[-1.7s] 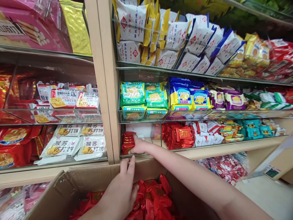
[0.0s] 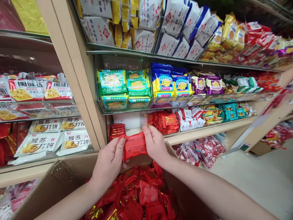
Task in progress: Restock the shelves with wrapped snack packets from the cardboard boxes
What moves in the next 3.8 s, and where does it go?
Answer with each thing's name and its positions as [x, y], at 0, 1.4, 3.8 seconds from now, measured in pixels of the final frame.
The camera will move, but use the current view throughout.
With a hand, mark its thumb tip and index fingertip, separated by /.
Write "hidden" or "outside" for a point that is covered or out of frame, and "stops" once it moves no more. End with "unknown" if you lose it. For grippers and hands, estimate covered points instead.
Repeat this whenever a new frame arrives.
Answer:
small stack of red snack packets: [135, 146] [134, 159] hidden
left hand: [127, 141]/[126, 151] [134, 167]/[131, 150] [118, 157]/[121, 152]
right hand: [146, 128]/[149, 139] [134, 161]/[129, 143] unknown

